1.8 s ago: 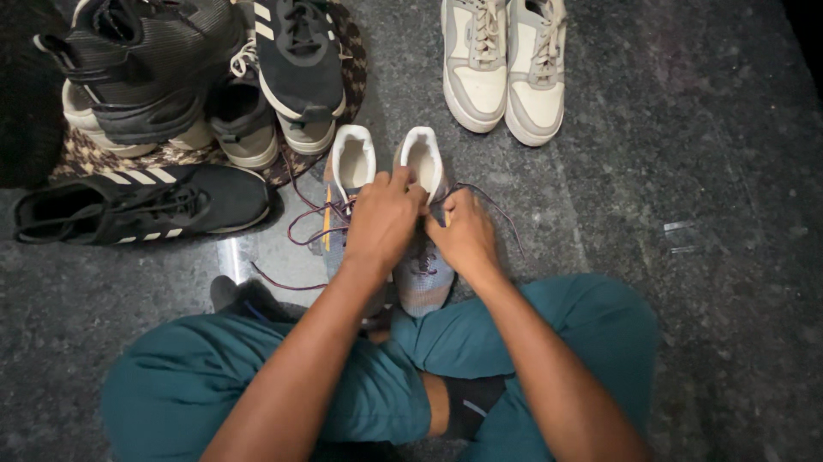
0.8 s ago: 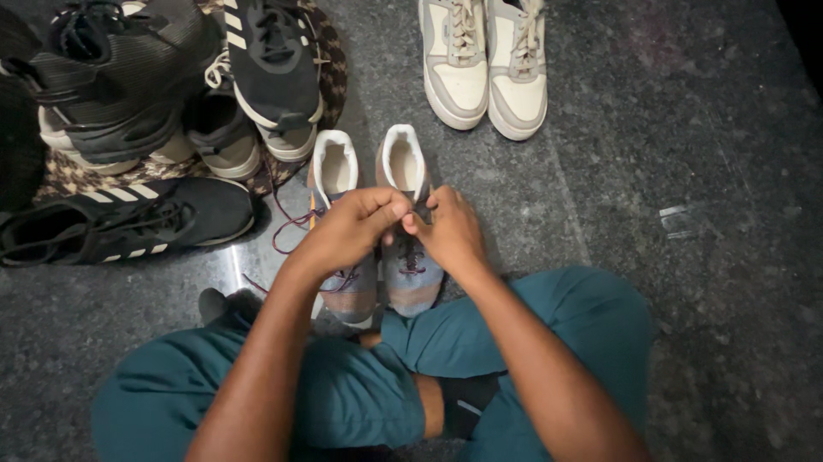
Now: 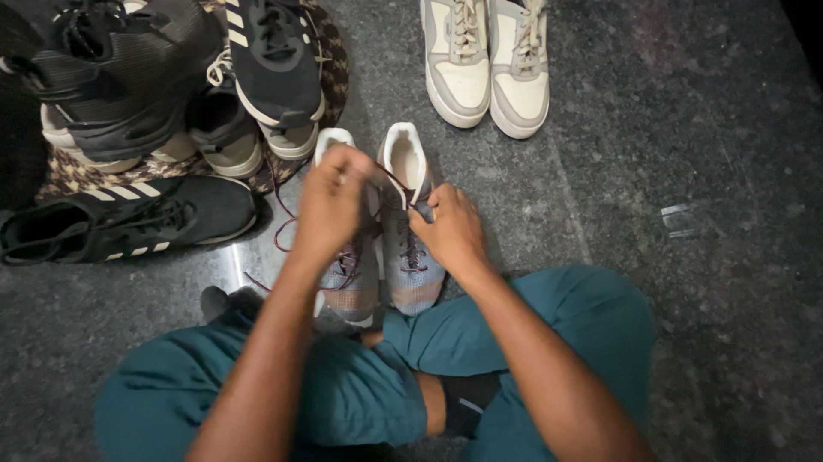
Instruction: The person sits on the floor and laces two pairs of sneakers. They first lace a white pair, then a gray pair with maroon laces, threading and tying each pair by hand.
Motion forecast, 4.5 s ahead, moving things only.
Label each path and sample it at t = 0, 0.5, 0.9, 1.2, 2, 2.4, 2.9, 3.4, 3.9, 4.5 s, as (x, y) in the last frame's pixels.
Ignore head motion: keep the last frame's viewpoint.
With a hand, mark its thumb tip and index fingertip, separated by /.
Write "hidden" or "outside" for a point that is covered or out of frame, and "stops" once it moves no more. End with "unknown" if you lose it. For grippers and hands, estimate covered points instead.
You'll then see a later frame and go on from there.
maroon shoelace: (405, 205) (413, 227) (401, 224) (409, 230) (411, 226) (417, 215) (409, 226) (406, 224) (409, 226) (416, 220)
left hand: (368, 163)/(371, 172) (400, 200)/(405, 197) (349, 160)/(347, 162) (381, 191)/(395, 168) (390, 197)/(387, 194) (380, 197)/(395, 192) stops
right hand: (414, 215)/(436, 202) (412, 217)/(434, 200) (413, 216)/(432, 201) (409, 213)/(417, 198) (415, 203)/(423, 220) (446, 179)/(461, 166) (420, 202)/(420, 200) (404, 210)/(404, 193) (402, 215)/(403, 198) (460, 188)/(473, 158)

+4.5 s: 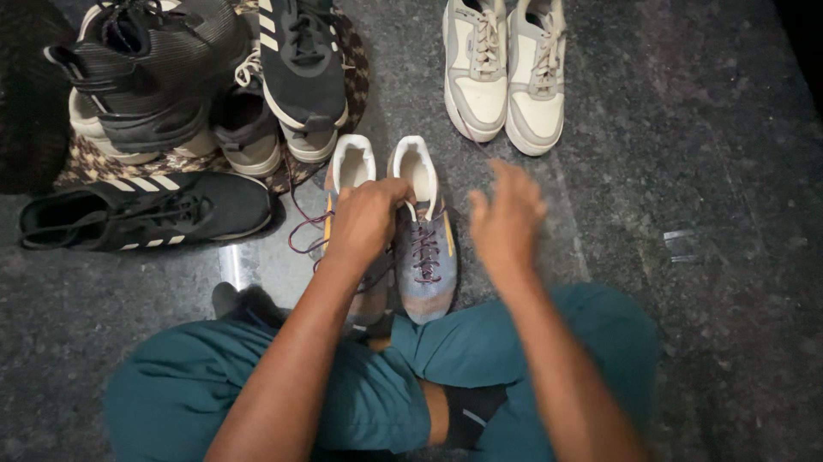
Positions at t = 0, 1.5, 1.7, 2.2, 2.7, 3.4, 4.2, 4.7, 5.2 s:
maroon shoelace: (431, 225) (427, 233) (424, 233) (426, 221) (422, 222) (418, 210) (424, 214) (424, 215) (417, 238)
left hand: (393, 202)/(408, 199) (406, 212)/(411, 211) (415, 229)/(413, 214) (409, 208)/(411, 200) (407, 227)/(403, 208) (390, 219)/(382, 210) (422, 230)/(408, 220) (422, 231)/(406, 225) (429, 215)/(418, 219)
right hand: (476, 195)/(491, 167) (436, 221)/(447, 197) (439, 220)/(448, 198) (424, 220)/(437, 211) (425, 220)/(433, 195) (413, 229)/(436, 193) (413, 234)/(444, 197) (419, 227)/(454, 204) (416, 240)/(448, 223)

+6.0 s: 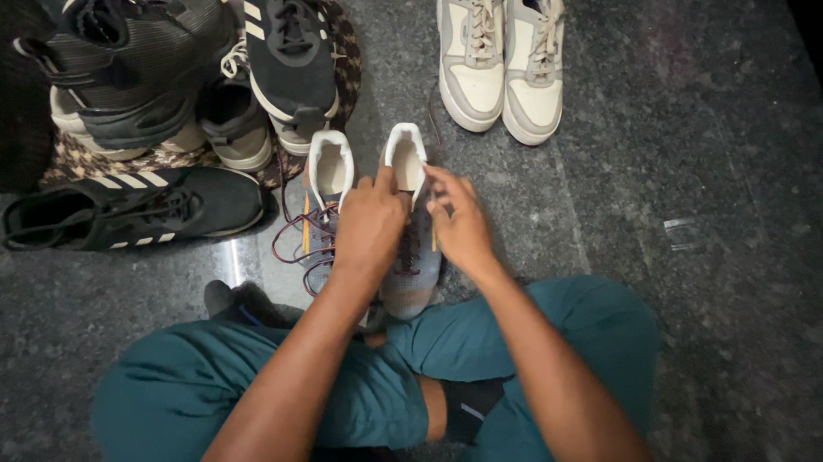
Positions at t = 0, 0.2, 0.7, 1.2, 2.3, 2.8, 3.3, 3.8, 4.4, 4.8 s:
left hand: (398, 209)/(396, 208) (409, 210)/(400, 201) (417, 219)/(405, 207) (399, 197)/(396, 199) (414, 208)/(405, 204) (400, 201)/(400, 172) (417, 214)/(412, 211) (402, 190)/(397, 190) (412, 219)/(411, 194) (410, 191)/(409, 196)
right hand: (428, 207)/(428, 176) (432, 207)/(422, 184) (445, 201)/(444, 189) (446, 199)/(445, 184) (439, 205)/(438, 183) stops

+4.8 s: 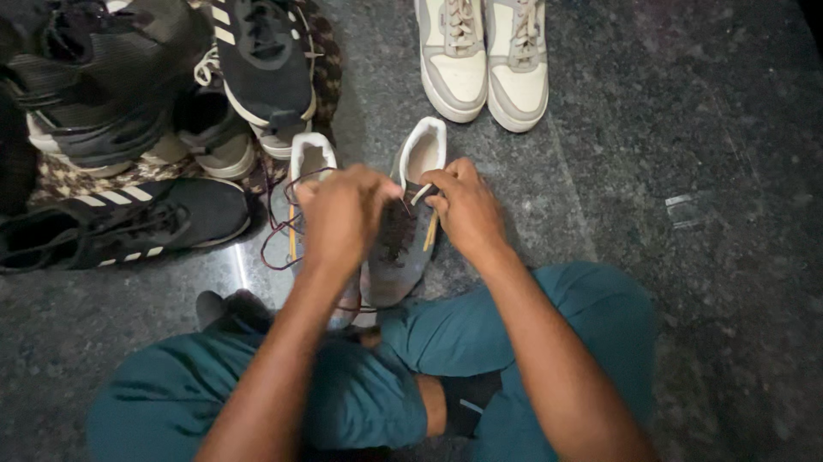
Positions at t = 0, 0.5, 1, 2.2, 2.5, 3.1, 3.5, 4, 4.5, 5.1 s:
gray sneaker with maroon laces: (405, 217) (405, 218) (402, 215) (397, 215) (397, 216) (397, 216) (394, 217) (395, 218) (410, 217) (420, 209)
maroon shoelace: (396, 221) (395, 223) (394, 224) (400, 221) (397, 224) (394, 225) (391, 227) (389, 224) (414, 210) (433, 213)
left hand: (392, 190)/(392, 196) (390, 213)/(385, 198) (365, 192)/(357, 189) (394, 214)/(399, 176) (399, 204)/(398, 187) (388, 208)/(385, 172) (379, 196)/(376, 181) (380, 197)/(382, 182) (387, 197)/(390, 194) (382, 202)/(395, 199)
right hand: (428, 204)/(423, 182) (427, 204)/(422, 181) (421, 205)/(418, 174) (422, 198)/(412, 194) (425, 202)/(410, 187) (417, 208)/(407, 195) (403, 217)/(408, 205) (395, 220)/(394, 208) (447, 179)/(442, 180) (480, 154)/(479, 156)

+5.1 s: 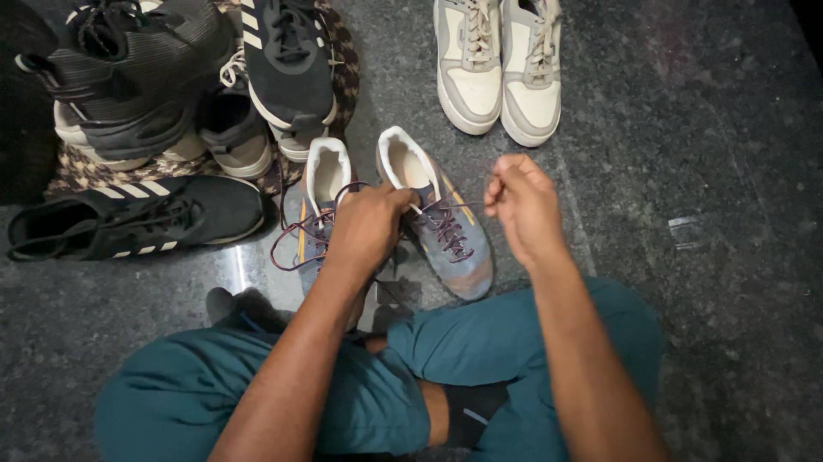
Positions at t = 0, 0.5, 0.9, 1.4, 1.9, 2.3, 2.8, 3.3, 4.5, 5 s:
gray sneaker with maroon laces: (436, 216) (434, 217) (430, 216) (432, 218) (433, 216) (433, 216) (429, 218) (426, 219) stops
maroon shoelace: (447, 219) (434, 223) (429, 221) (456, 205) (443, 219) (439, 212) (441, 214) (438, 217) (436, 212) (429, 224)
left hand: (399, 206)/(412, 204) (397, 209)/(407, 204) (402, 205)/(411, 200) (399, 205)/(410, 198) (427, 223)/(419, 194) (420, 212)/(423, 199) (421, 220)/(416, 202) (430, 224)/(417, 206) (417, 205)/(416, 194) (402, 201)/(411, 187)
right hand: (498, 164)/(497, 166) (440, 205)/(433, 200) (431, 221)/(422, 199) (598, 139)/(592, 140) (476, 182)/(469, 169) (489, 193)/(482, 185) (456, 206)/(452, 201) (447, 210)/(447, 206) (440, 216)/(441, 212) (434, 227)/(432, 231)

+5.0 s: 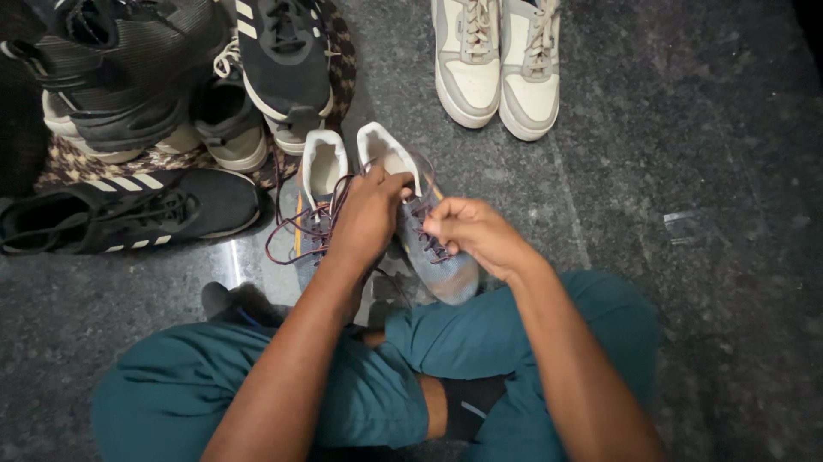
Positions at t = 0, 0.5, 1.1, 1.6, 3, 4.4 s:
maroon shoelace: (428, 218) (429, 213) (437, 215) (435, 216) (456, 213) (434, 211)
right hand: (434, 222)/(431, 226) (453, 199)/(446, 215) (493, 181)/(485, 187) (450, 194)/(445, 192) (538, 180)/(535, 178) (437, 213)/(425, 202)

